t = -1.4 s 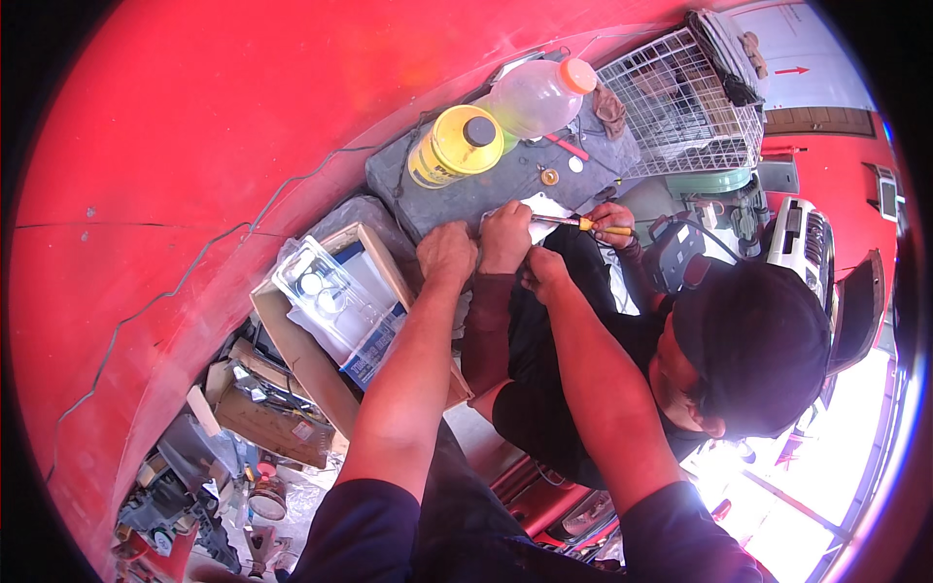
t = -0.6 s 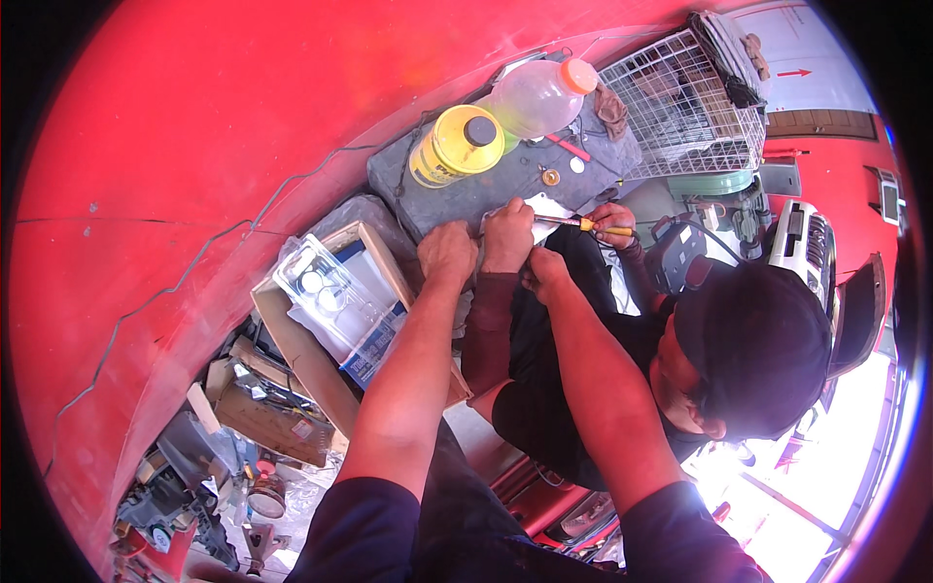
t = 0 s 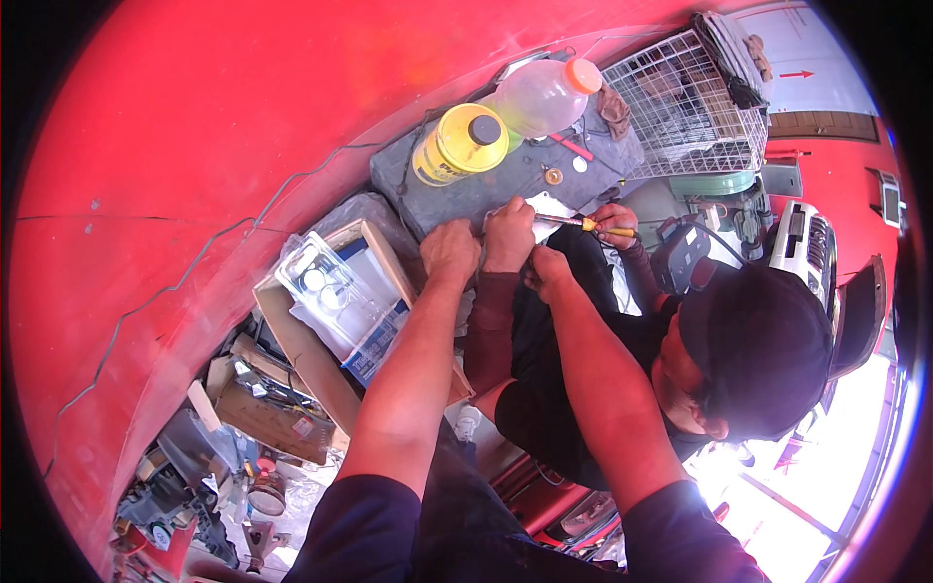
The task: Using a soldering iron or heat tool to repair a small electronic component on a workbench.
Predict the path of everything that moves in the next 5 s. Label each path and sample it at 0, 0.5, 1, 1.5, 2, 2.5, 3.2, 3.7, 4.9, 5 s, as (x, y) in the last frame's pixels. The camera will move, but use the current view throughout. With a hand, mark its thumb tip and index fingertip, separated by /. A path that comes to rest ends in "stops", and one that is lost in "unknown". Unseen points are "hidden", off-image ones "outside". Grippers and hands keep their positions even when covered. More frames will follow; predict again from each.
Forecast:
thin black wire: (480, 235) (483, 229) (484, 231) (477, 239) (467, 239) (470, 236) (460, 237) stops
right hand: (531, 249)/(526, 254) (530, 243)/(528, 248) (532, 244)/(530, 250) (527, 247)/(524, 254) (517, 239)/(514, 257) (512, 241)/(507, 253) stops

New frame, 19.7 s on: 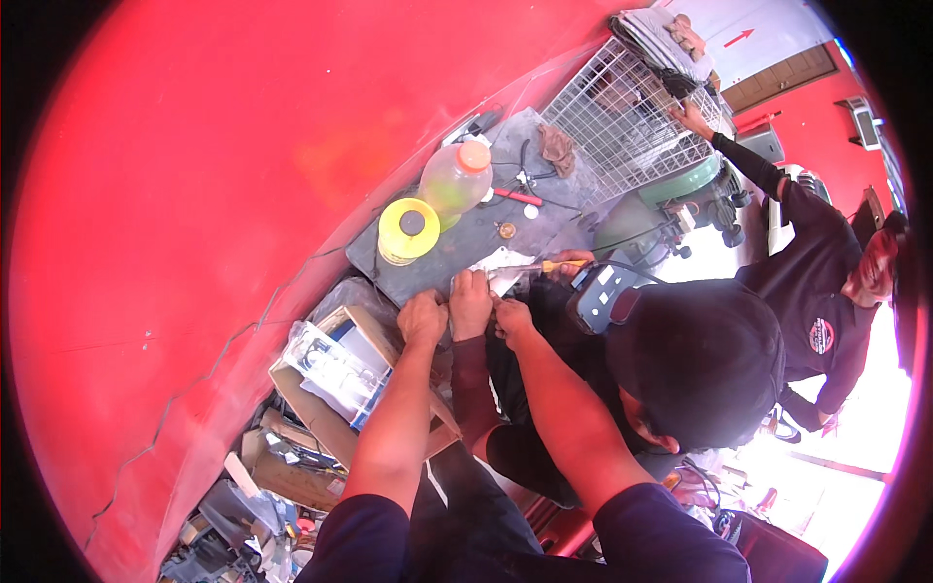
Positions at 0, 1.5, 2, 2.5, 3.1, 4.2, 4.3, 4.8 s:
left hand: (444, 303)/(441, 302) (420, 294)/(413, 286) (425, 298)/(417, 293) (441, 298)/(435, 295) stops
right hand: (492, 291)/(493, 307) (447, 280)/(442, 293) (471, 281)/(467, 295) (485, 290)/(489, 305) stops

